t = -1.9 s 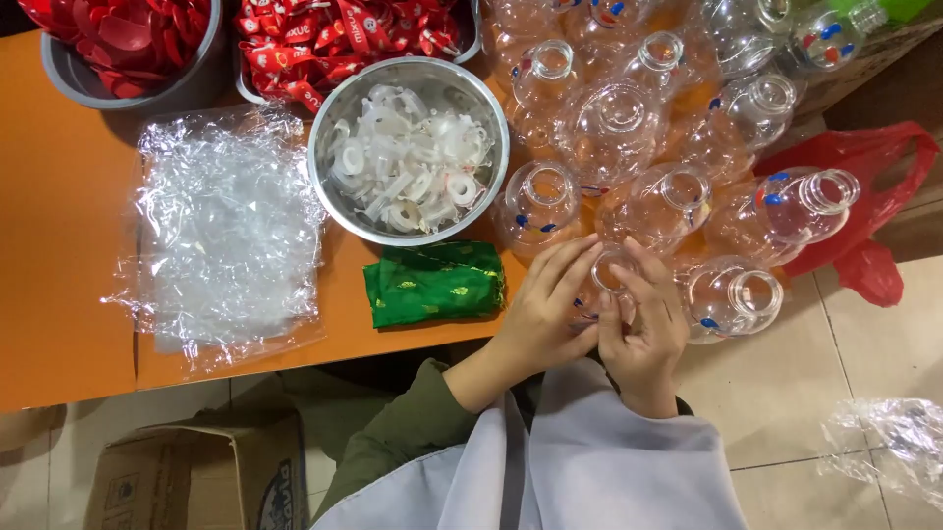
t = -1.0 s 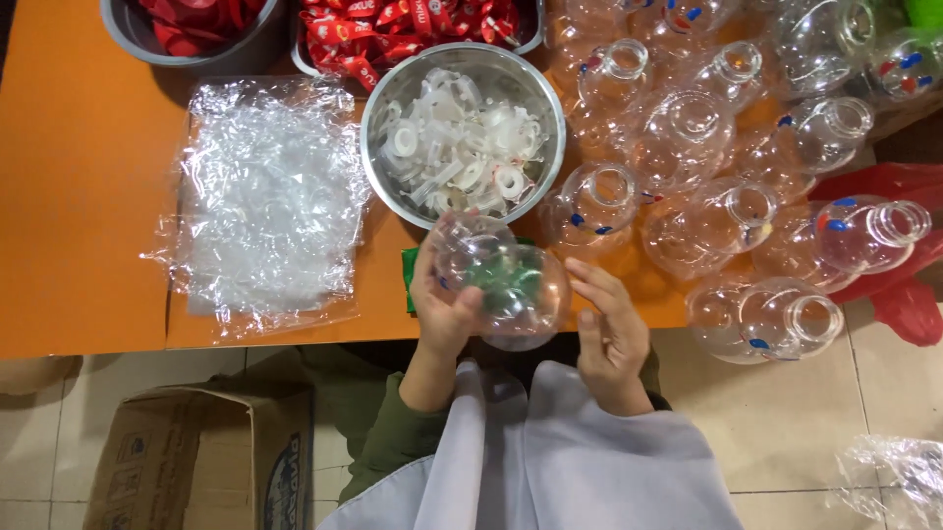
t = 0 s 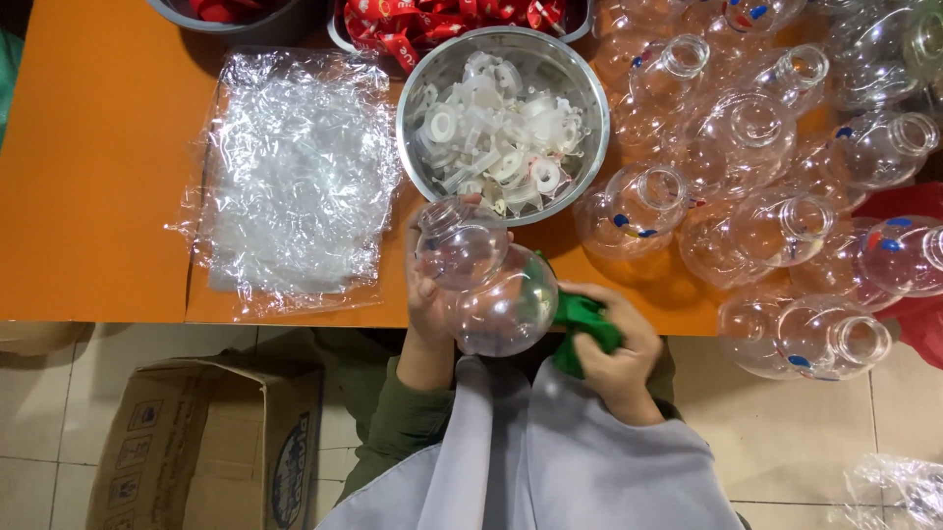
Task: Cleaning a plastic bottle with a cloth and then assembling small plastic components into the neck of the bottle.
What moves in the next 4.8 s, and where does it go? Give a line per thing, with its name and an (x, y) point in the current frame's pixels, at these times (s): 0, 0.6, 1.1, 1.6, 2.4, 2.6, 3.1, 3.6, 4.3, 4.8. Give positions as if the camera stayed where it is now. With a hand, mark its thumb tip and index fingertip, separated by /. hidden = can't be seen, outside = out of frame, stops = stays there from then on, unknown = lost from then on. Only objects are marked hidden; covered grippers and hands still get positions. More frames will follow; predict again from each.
clear snowman-shaped plastic bottle: (483, 277) (500, 268) (509, 262) (503, 263) (477, 241) (478, 240) (503, 250) (497, 246) (485, 233) (488, 234)
green cloth: (578, 324) (585, 288) (575, 288) (586, 273) (556, 314) (562, 300) (577, 275) (580, 290) (556, 314) (558, 320)
left hand: (426, 284)/(429, 207) (464, 282)/(444, 212) (519, 288)/(451, 205) (520, 293)/(443, 204) (485, 264)/(408, 199) (489, 266)/(405, 201) (537, 278)/(447, 197) (530, 268)/(430, 199) (515, 247)/(422, 187) (519, 251)/(423, 196)
right hand: (571, 328)/(565, 323) (563, 321)/(582, 274) (563, 303)/(562, 280) (589, 267)/(565, 259) (555, 310)/(534, 302) (551, 290)/(542, 276) (563, 267)/(553, 256) (577, 278)/(552, 272) (563, 311)/(526, 312) (538, 320)/(535, 308)

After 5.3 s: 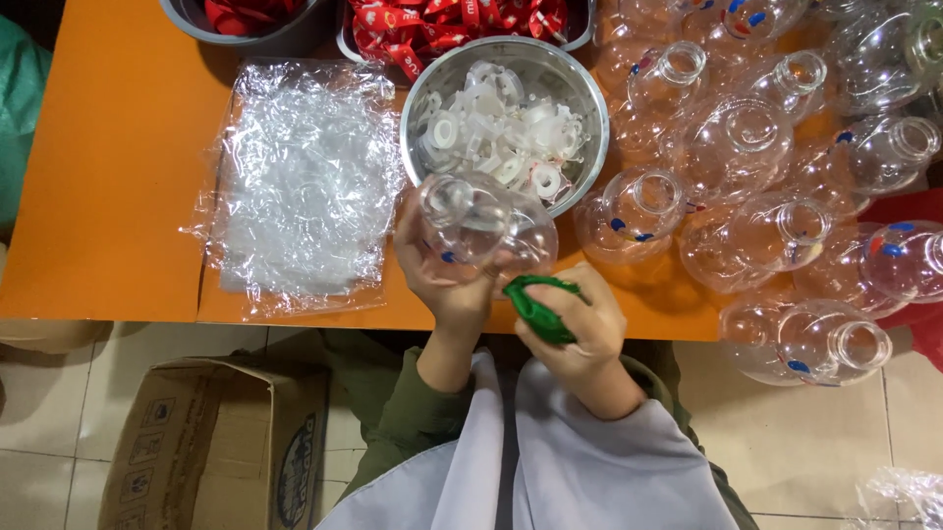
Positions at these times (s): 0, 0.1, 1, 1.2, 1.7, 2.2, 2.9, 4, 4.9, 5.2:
clear snowman-shaped plastic bottle: (485, 231) (475, 226) (503, 251) (499, 250) (498, 270) (496, 252) (513, 266) (510, 277) stops
green cloth: (545, 306) (523, 319) (569, 278) (565, 302) (599, 314) (559, 323) (560, 299) (574, 258) (586, 265) (570, 264)
left hand: (518, 255)/(414, 198) (507, 250)/(404, 194) (534, 280)/(444, 212) (521, 277)/(441, 206) (450, 308)/(432, 203) (415, 239)/(491, 192) (525, 289)/(490, 213) (529, 307)/(485, 214) (541, 300)/(492, 209) (536, 303)/(491, 211)
right hand: (515, 318)/(526, 288) (497, 318)/(510, 305) (547, 271)/(547, 261) (544, 301)/(544, 291) (600, 310)/(607, 293) (533, 325)/(542, 315) (536, 295)/(535, 283) (562, 242)/(552, 237) (573, 253)/(578, 235) (543, 280)/(556, 233)

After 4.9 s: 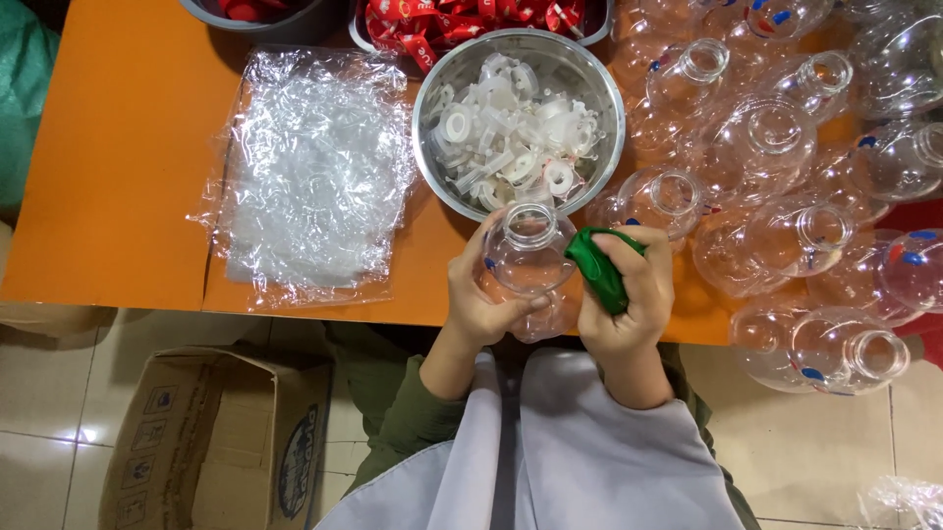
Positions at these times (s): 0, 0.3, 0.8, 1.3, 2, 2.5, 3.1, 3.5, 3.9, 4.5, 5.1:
green cloth: (603, 265) (588, 264) (586, 282) (579, 285) (578, 303) (567, 307) (602, 279) (569, 302) (592, 281) (601, 275) (572, 303)
right hand: (590, 253)/(595, 234) (559, 279)/(574, 232) (564, 269)/(565, 260) (562, 273)/(557, 260) (569, 303)/(556, 282) (554, 303)/(542, 287) (580, 264)/(585, 254) (552, 296)/(547, 284) (569, 264)/(572, 255) (582, 262)/(582, 249) (554, 294)/(552, 287)

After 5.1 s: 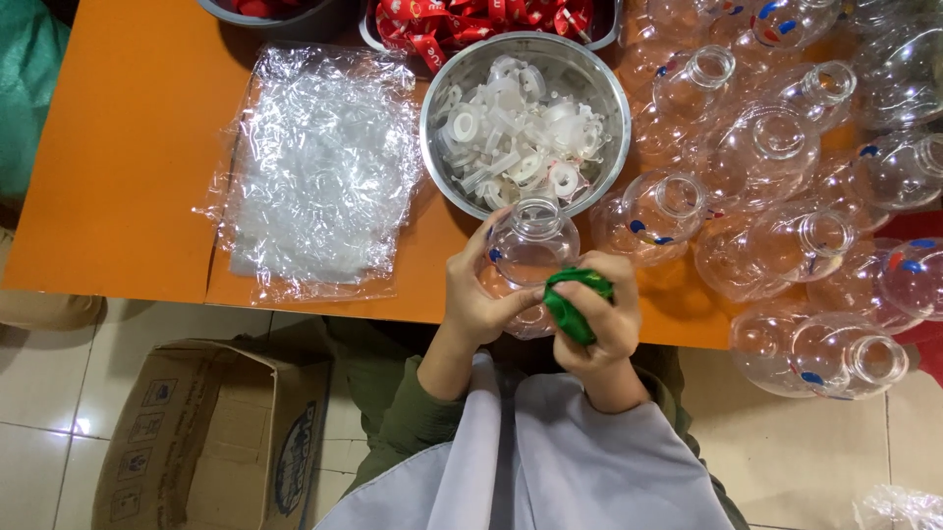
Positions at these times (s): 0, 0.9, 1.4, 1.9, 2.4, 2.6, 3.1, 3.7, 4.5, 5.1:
clear snowman-shaped plastic bottle: (532, 265) (541, 286) (532, 262) (540, 261) (533, 258) (536, 259) (534, 282) (523, 267) (522, 253) (523, 283)
green cloth: (576, 302) (601, 265) (575, 283) (558, 274) (557, 279) (569, 278) (602, 275) (563, 271) (557, 267) (591, 242)
left hand: (556, 289)/(512, 205) (559, 320)/(529, 220) (557, 289)/(514, 205) (553, 275)/(522, 207) (546, 273)/(507, 206) (542, 285)/(510, 204) (515, 293)/(514, 215) (527, 290)/(497, 205) (528, 275)/(494, 201) (511, 302)/(496, 221)
right hand: (558, 292)/(556, 285) (611, 259)/(586, 229) (548, 281)/(553, 276) (535, 266)/(531, 260) (533, 278)/(529, 279) (546, 278)/(544, 275) (594, 268)/(596, 255) (539, 271)/(536, 275) (535, 265)/(531, 270) (576, 241)/(574, 228)

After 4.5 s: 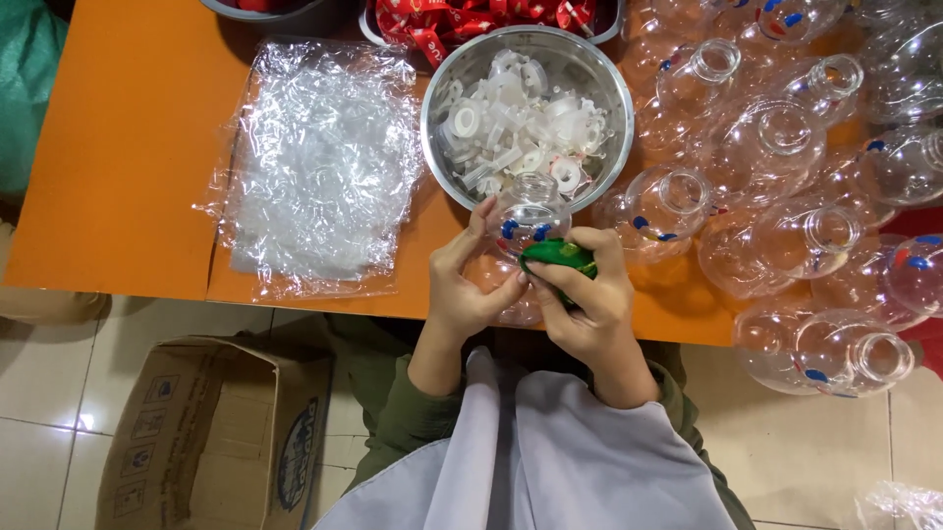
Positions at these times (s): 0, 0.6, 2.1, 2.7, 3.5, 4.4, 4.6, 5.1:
clear snowman-shaped plastic bottle: (523, 250) (524, 280) (509, 243) (519, 264) (494, 235) (499, 243) (507, 247) (482, 226)
green cloth: (558, 265) (593, 240) (579, 249) (583, 246) (547, 283) (558, 259) (574, 231) (522, 276)
left hand: (529, 272)/(495, 198) (512, 300)/(497, 218) (505, 262)/(463, 189) (499, 265)/(503, 200) (505, 254)/(442, 197) (510, 273)/(442, 207) (516, 279)/(453, 208) (494, 250)/(429, 200)
right hand: (536, 263)/(532, 268) (577, 239)/(576, 226) (565, 253)/(562, 240) (567, 248)/(567, 243) (526, 288)/(523, 291) (544, 267)/(543, 275) (562, 235)/(561, 239) (503, 293)/(505, 294)

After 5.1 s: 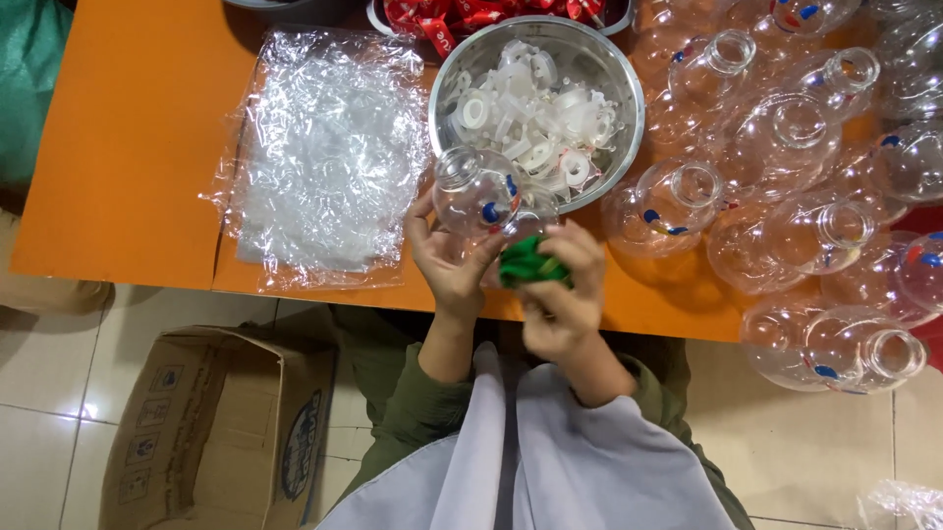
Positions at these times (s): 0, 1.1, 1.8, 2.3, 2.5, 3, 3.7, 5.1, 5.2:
clear snowman-shaped plastic bottle: (494, 215) (492, 240) (512, 253) (519, 254) (511, 249) (492, 236) (507, 253) (516, 259) (505, 246)
green cloth: (533, 265) (580, 238) (574, 219) (575, 209) (574, 217) (542, 255) (575, 231) (574, 225) (564, 234)
left hand: (505, 238)/(440, 188) (477, 261)/(463, 185) (523, 278)/(490, 193) (546, 288)/(500, 193) (532, 280)/(497, 189) (526, 261)/(462, 179) (537, 291)/(484, 190) (549, 295)/(510, 199) (542, 275)/(487, 184)
right hand: (514, 281)/(516, 283) (582, 234)/(573, 223) (561, 212)/(553, 209) (571, 230)/(549, 221) (568, 238)/(551, 230) (536, 276)/(520, 272) (568, 248)/(557, 245) (567, 219)/(553, 223) (556, 231)/(548, 234)

